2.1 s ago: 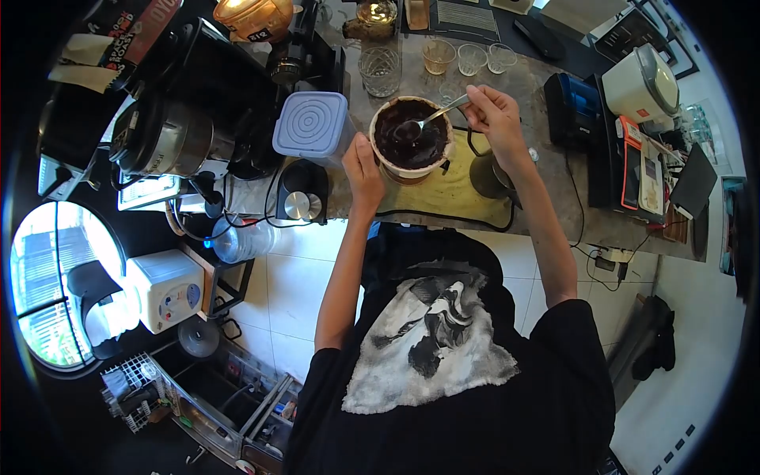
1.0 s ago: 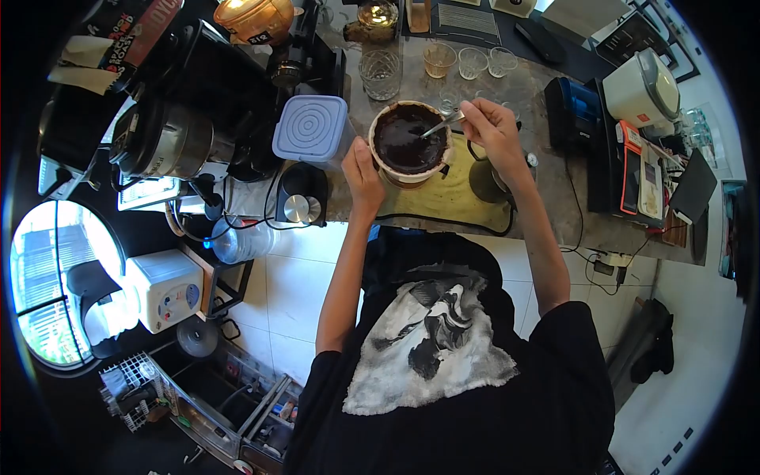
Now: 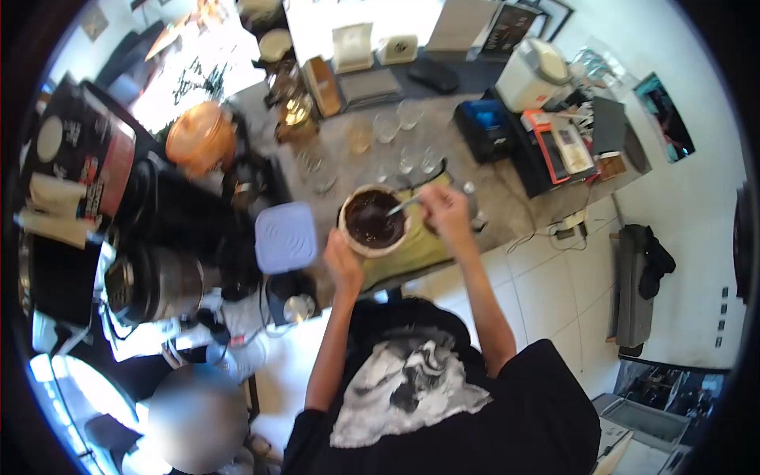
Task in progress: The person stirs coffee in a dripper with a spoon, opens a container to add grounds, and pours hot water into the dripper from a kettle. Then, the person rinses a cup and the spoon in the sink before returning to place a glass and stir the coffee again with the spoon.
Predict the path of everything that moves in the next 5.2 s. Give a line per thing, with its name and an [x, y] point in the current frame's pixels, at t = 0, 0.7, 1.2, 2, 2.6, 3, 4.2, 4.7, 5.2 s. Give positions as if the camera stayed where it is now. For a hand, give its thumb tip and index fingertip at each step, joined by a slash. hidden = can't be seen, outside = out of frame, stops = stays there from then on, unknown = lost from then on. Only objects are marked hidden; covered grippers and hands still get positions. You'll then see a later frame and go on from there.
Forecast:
metal spoon: [404, 204] [425, 202] [435, 197] [414, 194] [415, 191] [410, 184] [413, 200] hidden hidden
left hand: [337, 235]/[350, 241] [362, 212]/[370, 226] [366, 216]/[374, 227] [360, 219]/[371, 228] [357, 219]/[366, 230] unknown
right hand: [423, 189]/[424, 208] [440, 192]/[433, 192] [473, 190]/[461, 188] [422, 181]/[430, 188] [428, 167]/[431, 173] [419, 163]/[425, 170] [416, 196]/[418, 189] [408, 193]/[410, 187] [407, 192]/[409, 185]

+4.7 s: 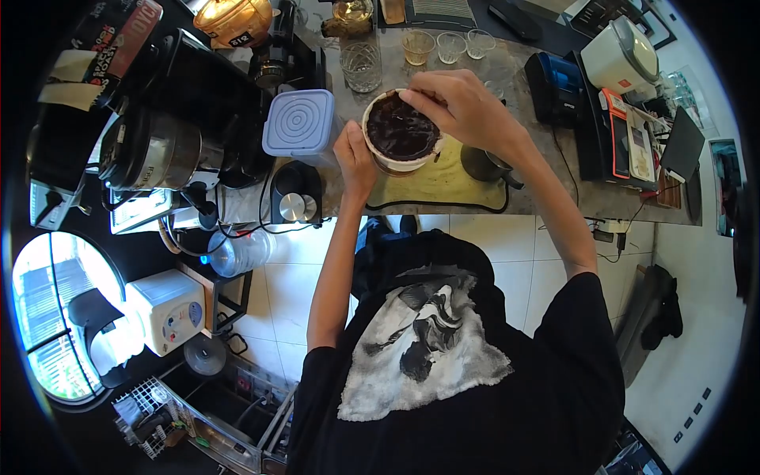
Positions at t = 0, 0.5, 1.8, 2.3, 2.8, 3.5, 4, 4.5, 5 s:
right hand: [410, 98]/[417, 95] [409, 97]/[417, 92] [413, 112]/[420, 104] [446, 84]/[454, 98] [457, 70]/[462, 92] [432, 94]/[446, 99] [417, 109]/[433, 109] [412, 114]/[422, 110] [417, 112]/[426, 108]

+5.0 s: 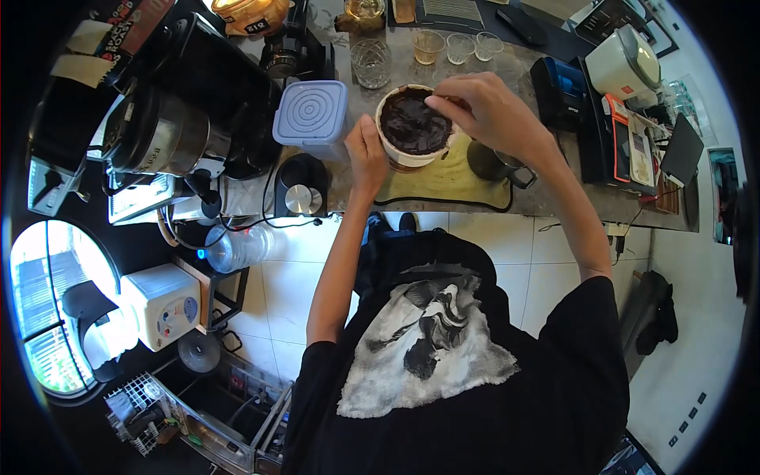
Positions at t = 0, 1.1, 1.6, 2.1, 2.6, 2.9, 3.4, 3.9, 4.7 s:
right hand: [435, 102]/[443, 100] [429, 99]/[438, 97] [443, 90]/[450, 89] [458, 89]/[464, 105] [484, 70]/[484, 90] [470, 77]/[473, 88] [470, 76]/[471, 94] [472, 77]/[474, 89] [483, 68]/[480, 84]

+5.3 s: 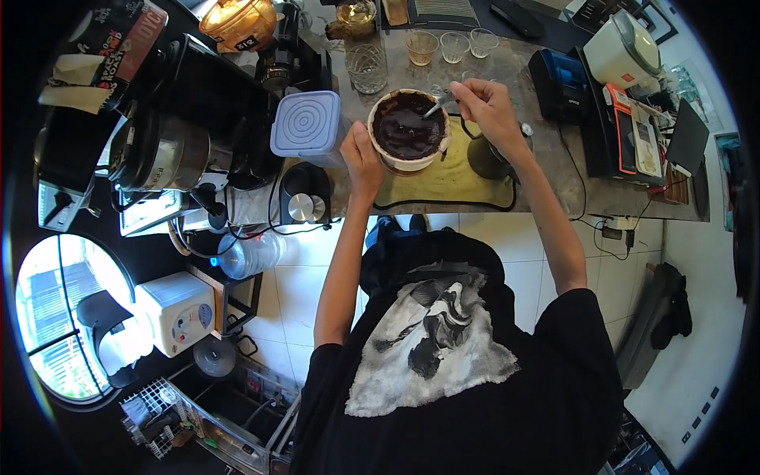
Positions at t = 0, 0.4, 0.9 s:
right hand: [454, 86]/[460, 106] [469, 70]/[468, 87] [457, 90]/[462, 105]

